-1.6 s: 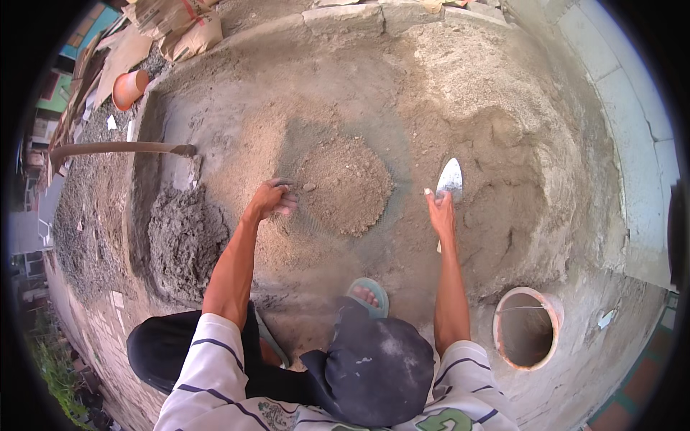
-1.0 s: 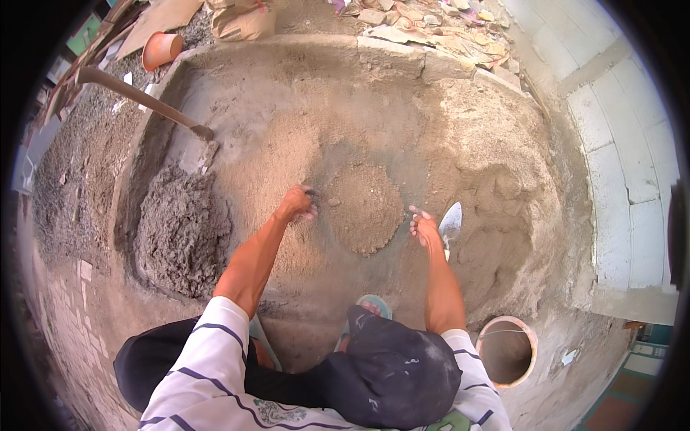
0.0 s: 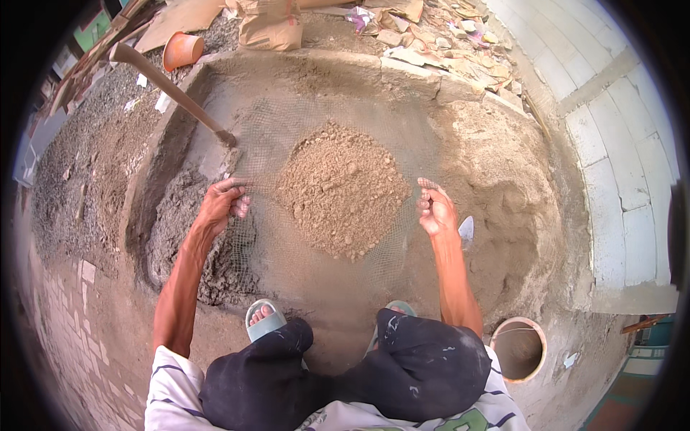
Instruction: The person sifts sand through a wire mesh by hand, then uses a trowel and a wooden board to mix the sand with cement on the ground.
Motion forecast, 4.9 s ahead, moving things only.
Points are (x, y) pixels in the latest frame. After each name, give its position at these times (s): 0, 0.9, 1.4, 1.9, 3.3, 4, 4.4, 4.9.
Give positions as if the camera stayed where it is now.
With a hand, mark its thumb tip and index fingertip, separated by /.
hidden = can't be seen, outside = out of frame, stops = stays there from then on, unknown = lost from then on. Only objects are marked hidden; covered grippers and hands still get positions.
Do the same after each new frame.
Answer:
wire mesh sieve: (332, 192) (325, 219) (330, 226) (341, 223) (326, 232) (336, 239) (346, 227) (316, 223)
left hand: (248, 191)/(257, 186) (249, 216)/(257, 209) (255, 231)/(263, 224) (267, 229)/(275, 221) (249, 235)/(256, 229) (261, 239)/(268, 233) (270, 230)/(277, 222) (242, 227)/(249, 220)
right hand: (436, 195)/(433, 187) (414, 200)/(414, 192) (412, 203)/(408, 198) (422, 208)/(421, 202) (407, 216)/(406, 210) (415, 225)/(412, 219) (427, 208)/(425, 204) (391, 199)/(390, 194)

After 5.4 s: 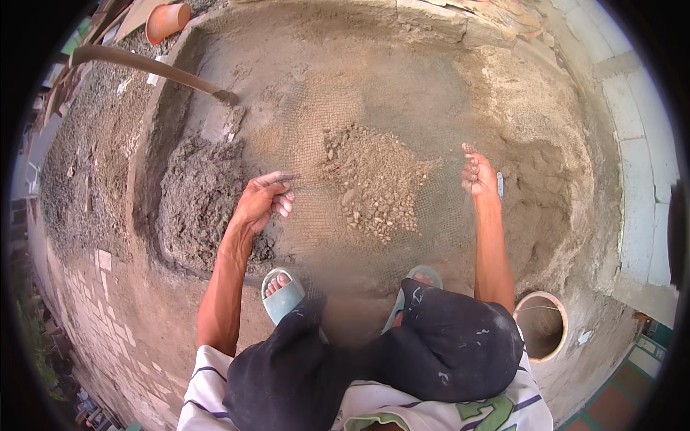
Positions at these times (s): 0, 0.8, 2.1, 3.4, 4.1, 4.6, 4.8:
wire mesh sieve: (372, 178) (332, 179) (261, 201) (70, 194) (64, 211) (72, 219) (86, 212)
left hand: (276, 184)/(284, 175) (246, 192)/(252, 183) (185, 203)/(194, 194) (67, 216)/(63, 212) (59, 236)/(56, 234) (50, 239)/(52, 232) (74, 269)/(73, 256)
right hand: (459, 152)/(458, 144) (434, 148)/(430, 140) (331, 149)/(327, 143) (82, 186)/(81, 175) (74, 189)/(67, 181) (87, 185)/(94, 177) (102, 180)/(107, 169)

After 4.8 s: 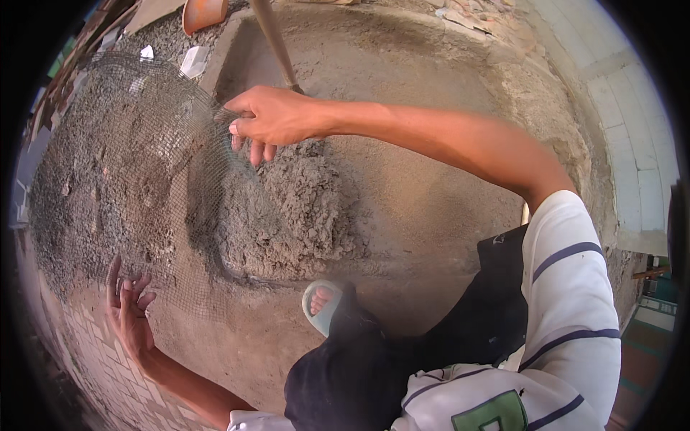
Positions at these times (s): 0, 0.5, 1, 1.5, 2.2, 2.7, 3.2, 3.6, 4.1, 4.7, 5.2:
wire mesh sieve: (167, 183) (440, 162) (469, 176) (454, 169) (439, 163) (423, 162) (398, 166) (387, 171) (380, 160) (379, 179) (401, 164)
pointed metal trowel with pale handle: hidden hidden (526, 188) (516, 194) (495, 176) (507, 193) (467, 143) (484, 164) (477, 115) (454, 151) (492, 187)
left hand: (125, 280)/(117, 261) (366, 166)/(364, 156) (419, 132)/(417, 131) (425, 143)/(405, 134) (408, 137)/(392, 130) (377, 148)/(361, 139) (338, 184)/(320, 173) (323, 228)/(305, 213) (319, 217)/(308, 201) (305, 231)/(289, 215) (331, 189)/(310, 176)
right hand: (235, 127)/(227, 122) (502, 154)/(490, 147) (521, 209)/(527, 205) (518, 211)/(517, 215) (504, 187)/(501, 193) (504, 209)/(509, 210) (471, 174)/(471, 169) (476, 180)/(480, 176) (472, 140)/(474, 136) (443, 170)/(446, 166) (487, 203)/(487, 200)

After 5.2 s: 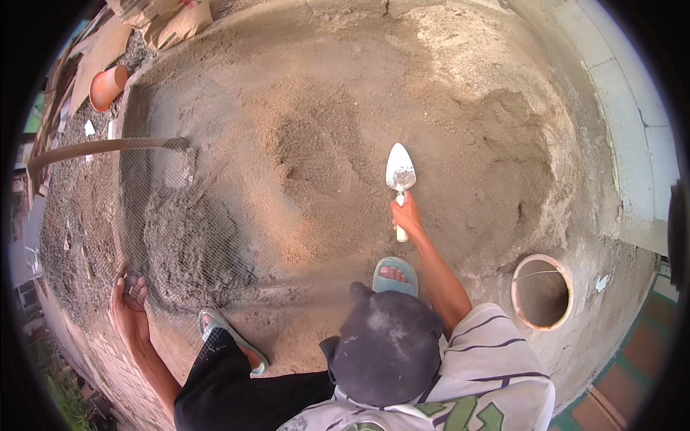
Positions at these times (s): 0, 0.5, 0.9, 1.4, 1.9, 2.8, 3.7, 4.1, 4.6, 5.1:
wire mesh sieve: (216, 210) (231, 216) (313, 178) (362, 184) (366, 175) (366, 182) (383, 193) (377, 180) (372, 178) (367, 180)
pointed metal trowel with pale handle: (401, 179) (323, 156) (480, 199) (545, 197) (533, 222) (471, 217) (468, 187) (485, 200) (459, 185) (449, 199)
left hand: (121, 280)/(125, 264) (131, 260)/(135, 246) (201, 217)/(203, 202) (273, 179)/(283, 170) (282, 174)/(291, 168) (291, 186)/(298, 180) (311, 183)/(318, 175) (307, 185)/(314, 177) (307, 185)/(313, 176) (304, 184)/(308, 178)
right hand: (393, 203)/(399, 196) (336, 200)/(339, 188) (462, 218)/(463, 220) (523, 207)/(531, 210) (516, 232)/(521, 234) (468, 218)/(467, 221) (453, 219)/(455, 223) (469, 203)/(469, 205) (454, 208)/(458, 211) (441, 219)/(439, 223)

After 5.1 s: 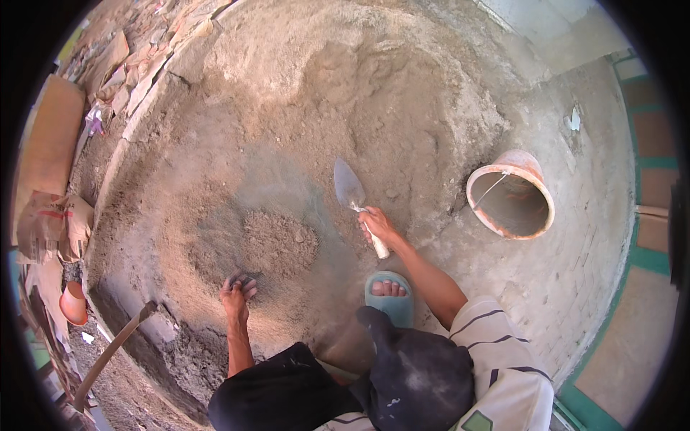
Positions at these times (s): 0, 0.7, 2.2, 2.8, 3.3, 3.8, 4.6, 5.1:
pointed metal trowel with pale handle: (353, 194) (360, 171) (414, 223) (345, 207) (404, 201) (336, 195) (399, 176) (354, 192)
right hand: (359, 217)/(361, 221) (365, 192)/(371, 191) (410, 218)/(411, 220) (349, 252)/(355, 250) (401, 195)/(402, 198) (357, 226)/(363, 224) (391, 177)/(392, 181) (364, 216)/(369, 218)

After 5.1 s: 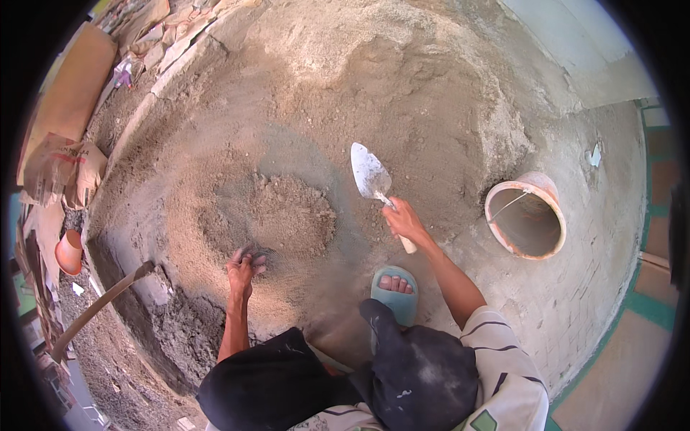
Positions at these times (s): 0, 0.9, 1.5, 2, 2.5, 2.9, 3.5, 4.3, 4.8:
pointed metal trowel with pale handle: (375, 183) (364, 150) (387, 140) (368, 164) (423, 166) (361, 157) (419, 168) (388, 152) (379, 153)
left hand: (247, 256)/(248, 248) (248, 254)/(250, 247) (251, 256)/(252, 247) (246, 258)/(248, 246) (246, 257)/(251, 245) (248, 257)/(253, 245) (252, 254)/(257, 241) stops
right hand: (381, 209)/(385, 212) (377, 192)/(383, 193) (380, 145)/(383, 149) (374, 196)/(376, 196) (413, 165)/(414, 171) (376, 197)/(384, 195) (411, 163)/(413, 166) (388, 165)/(400, 156) (338, 173)/(334, 169)

